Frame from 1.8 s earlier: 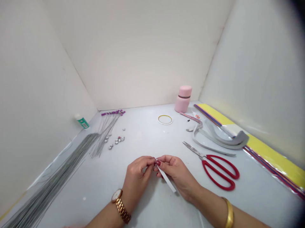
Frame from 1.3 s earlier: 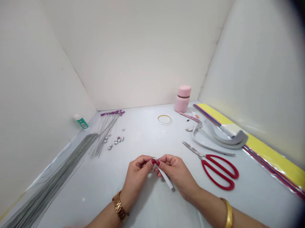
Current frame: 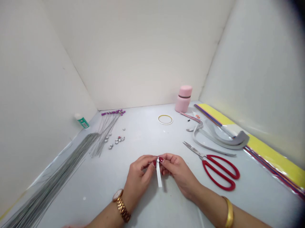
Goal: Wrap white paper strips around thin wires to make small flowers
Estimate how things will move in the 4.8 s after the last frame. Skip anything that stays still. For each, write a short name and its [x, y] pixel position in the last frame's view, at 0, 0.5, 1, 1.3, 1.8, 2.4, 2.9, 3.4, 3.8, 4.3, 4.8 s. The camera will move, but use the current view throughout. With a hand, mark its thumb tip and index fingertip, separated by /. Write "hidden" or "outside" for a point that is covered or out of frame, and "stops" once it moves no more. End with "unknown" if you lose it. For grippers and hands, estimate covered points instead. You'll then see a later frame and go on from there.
silver-white paper strip: [159, 172] [163, 171] [156, 162] [160, 167] [156, 160] [158, 167] [158, 166] [158, 167] [157, 164] [158, 161] [155, 162]
left hand: [154, 163]/[160, 161] [157, 162]/[157, 164] [153, 162]/[156, 161] [153, 163]/[159, 163] [156, 160]/[157, 160] [155, 160]/[155, 160] [154, 166]/[158, 155] [156, 161]/[157, 163] [153, 161]/[154, 162] [152, 162]/[158, 160] [153, 159]/[156, 163]
right hand: [159, 158]/[156, 162] [157, 160]/[157, 163] [157, 161]/[158, 169] [157, 162]/[157, 164] [157, 161]/[157, 166] [157, 164]/[157, 170] [158, 160]/[157, 166] [157, 161]/[156, 166] [156, 162]/[156, 166] [158, 160]/[157, 164] [156, 163]/[156, 166]

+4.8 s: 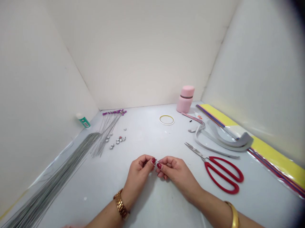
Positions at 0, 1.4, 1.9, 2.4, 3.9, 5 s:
left hand: [155, 160]/[157, 164] [157, 161]/[159, 165] [156, 162]/[159, 164] [158, 161]/[162, 159] [155, 164]/[156, 163] [155, 167]/[157, 168]

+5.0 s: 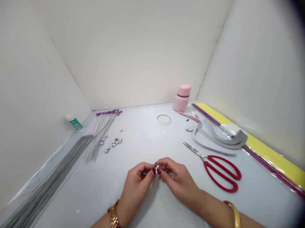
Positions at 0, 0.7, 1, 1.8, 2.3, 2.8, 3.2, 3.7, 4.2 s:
silver-white paper strip: [157, 168] [155, 167] [154, 167] [154, 167] [156, 170] [154, 176] [155, 177] [155, 183] [156, 181]
left hand: [156, 171]/[158, 172] [156, 168]/[156, 168] [154, 167]/[155, 166] [156, 167]/[157, 166] [156, 169]/[161, 167] [155, 169]/[158, 177] [157, 170]/[157, 180] [155, 173]/[154, 185] [156, 173]/[153, 182]
right hand: [160, 171]/[156, 168] [157, 166]/[156, 166] [157, 168]/[157, 172] [157, 165]/[158, 173] [158, 166]/[158, 176] [156, 172]/[158, 184] [156, 171]/[157, 185] [157, 181]/[158, 194] [156, 176]/[158, 190]

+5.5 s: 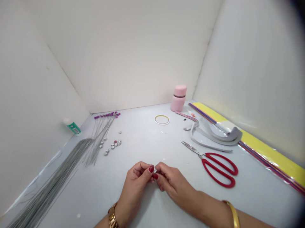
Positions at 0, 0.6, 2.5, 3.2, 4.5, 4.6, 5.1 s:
silver-white paper strip: [155, 170] [155, 168] [154, 170] [154, 174] [157, 178] [155, 174] [154, 176]
left hand: [153, 167]/[153, 173] [155, 168]/[154, 168] [156, 174]/[158, 169] [151, 175]/[158, 176] [154, 178]/[157, 189] [155, 176]/[158, 187] [154, 178]/[155, 183]
right hand: [155, 175]/[157, 180] [159, 170]/[157, 176] [157, 166]/[158, 178] [155, 172]/[154, 184] [156, 173]/[158, 191] [155, 171]/[158, 189] [156, 169]/[160, 188]

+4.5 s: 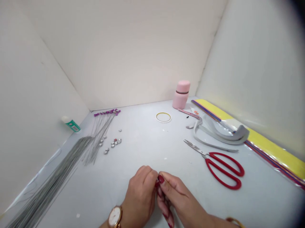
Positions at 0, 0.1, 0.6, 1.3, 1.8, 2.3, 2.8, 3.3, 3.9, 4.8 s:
left hand: [155, 180]/[158, 193] [156, 178]/[160, 190] [155, 180]/[156, 185] [154, 187]/[156, 194] [155, 182]/[159, 195] [157, 187]/[159, 196] [160, 184]/[161, 198] [153, 175]/[158, 183] [155, 179]/[160, 187] [156, 183]/[157, 193]
right hand: [157, 175]/[160, 195] [156, 173]/[159, 193] [158, 172]/[161, 191] [160, 180]/[163, 201] [158, 176]/[162, 197] [159, 177]/[162, 198] [161, 177]/[162, 199] [158, 172]/[163, 191] [156, 171]/[161, 188] [158, 174]/[163, 193]

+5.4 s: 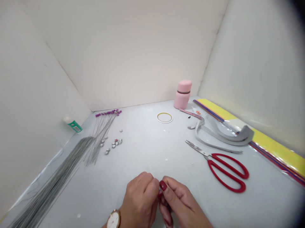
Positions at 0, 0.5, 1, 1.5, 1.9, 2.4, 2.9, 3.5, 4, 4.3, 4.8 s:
silver-white paper strip: [160, 189] [160, 185] [160, 178] [159, 183] [158, 178] [157, 182] [158, 177] [157, 175] stops
left hand: [156, 187]/[157, 200] [157, 183]/[162, 199] [156, 184]/[155, 186] [156, 185]/[156, 194] [156, 180]/[157, 187] [156, 182]/[157, 190] [155, 178]/[153, 190] [155, 169]/[155, 185] [154, 171]/[154, 185] [154, 173]/[155, 186] [154, 173]/[155, 188]
right hand: [160, 182]/[163, 203] [160, 171]/[162, 190] [160, 169]/[163, 186] [159, 173]/[162, 191] [160, 170]/[163, 186] [159, 174]/[163, 192] [160, 177]/[161, 188] [160, 176]/[161, 186] [158, 174]/[159, 186] [159, 175]/[160, 187] [159, 177]/[159, 187]

